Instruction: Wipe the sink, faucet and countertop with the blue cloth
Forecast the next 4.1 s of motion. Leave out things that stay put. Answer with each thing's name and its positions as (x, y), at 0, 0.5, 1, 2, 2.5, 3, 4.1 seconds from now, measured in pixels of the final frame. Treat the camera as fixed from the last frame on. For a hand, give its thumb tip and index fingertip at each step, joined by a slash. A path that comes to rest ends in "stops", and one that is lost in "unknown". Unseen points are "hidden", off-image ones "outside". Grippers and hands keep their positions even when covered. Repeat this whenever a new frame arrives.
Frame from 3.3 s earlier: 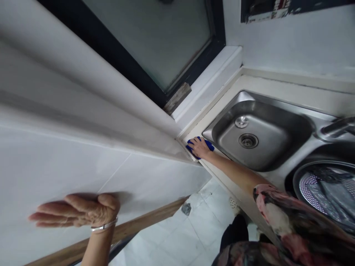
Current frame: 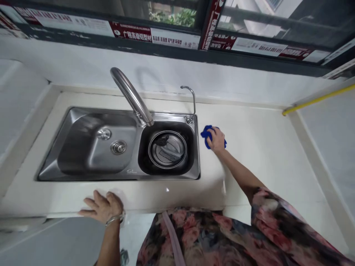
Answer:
blue cloth: (212, 136) (205, 111) (203, 133) (207, 160) (202, 118) (206, 122) (203, 121)
right hand: (207, 138)/(207, 131) (200, 111)/(201, 105) (196, 136)/(193, 131) (203, 163)/(199, 155) (199, 117)/(200, 110) (202, 123)/(199, 117) (200, 121)/(196, 117)

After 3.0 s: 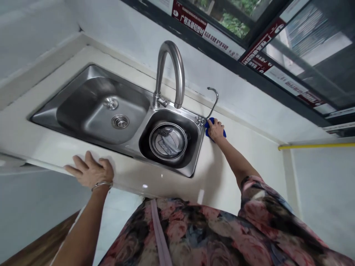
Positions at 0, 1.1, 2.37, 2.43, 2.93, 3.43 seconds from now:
blue cloth: (214, 128) (211, 126) (204, 152) (204, 147) (209, 121) (206, 132)
right hand: (210, 128)/(208, 121) (209, 125)/(207, 120) (199, 147)/(198, 145) (200, 143)/(199, 140) (208, 114)/(210, 112) (203, 129)/(203, 125)

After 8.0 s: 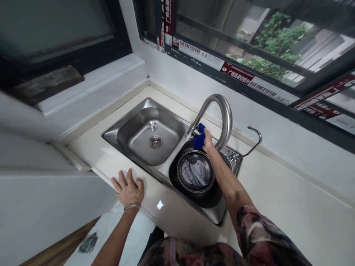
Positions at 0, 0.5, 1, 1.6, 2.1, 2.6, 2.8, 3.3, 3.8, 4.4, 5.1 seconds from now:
blue cloth: hidden hidden (191, 144) (193, 131) (173, 146) (162, 173) (174, 184) (219, 221) (208, 141) (190, 141) (205, 203)

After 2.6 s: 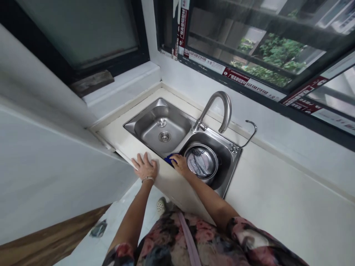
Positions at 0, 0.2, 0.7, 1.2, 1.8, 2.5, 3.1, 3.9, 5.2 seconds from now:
blue cloth: (171, 159) (181, 168) (219, 197) (212, 135) (196, 134) (208, 186) (260, 169) (242, 150) (242, 145)
right hand: (171, 160)/(168, 159) (182, 168)/(178, 167) (217, 187)/(215, 186) (216, 132)/(216, 130) (192, 137)/(195, 132) (204, 189)/(201, 181) (262, 169)/(264, 166) (242, 153)/(239, 147) (245, 149)/(241, 143)

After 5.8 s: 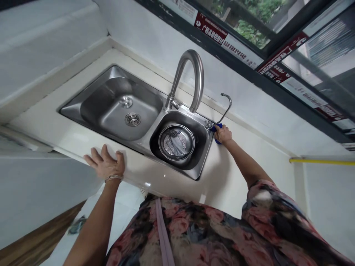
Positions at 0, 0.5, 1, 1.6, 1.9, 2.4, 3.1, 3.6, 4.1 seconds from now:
blue cloth: (217, 132) (213, 153) (219, 129) (212, 148) (207, 161) (215, 184) (211, 185) (232, 168) (228, 161)
right hand: (216, 132)/(215, 127) (210, 153)/(208, 146) (220, 129)/(217, 125) (213, 148)/(210, 141) (207, 163)/(205, 155) (214, 177)/(207, 171) (223, 173)/(203, 166) (239, 164)/(243, 158) (228, 168)/(233, 164)

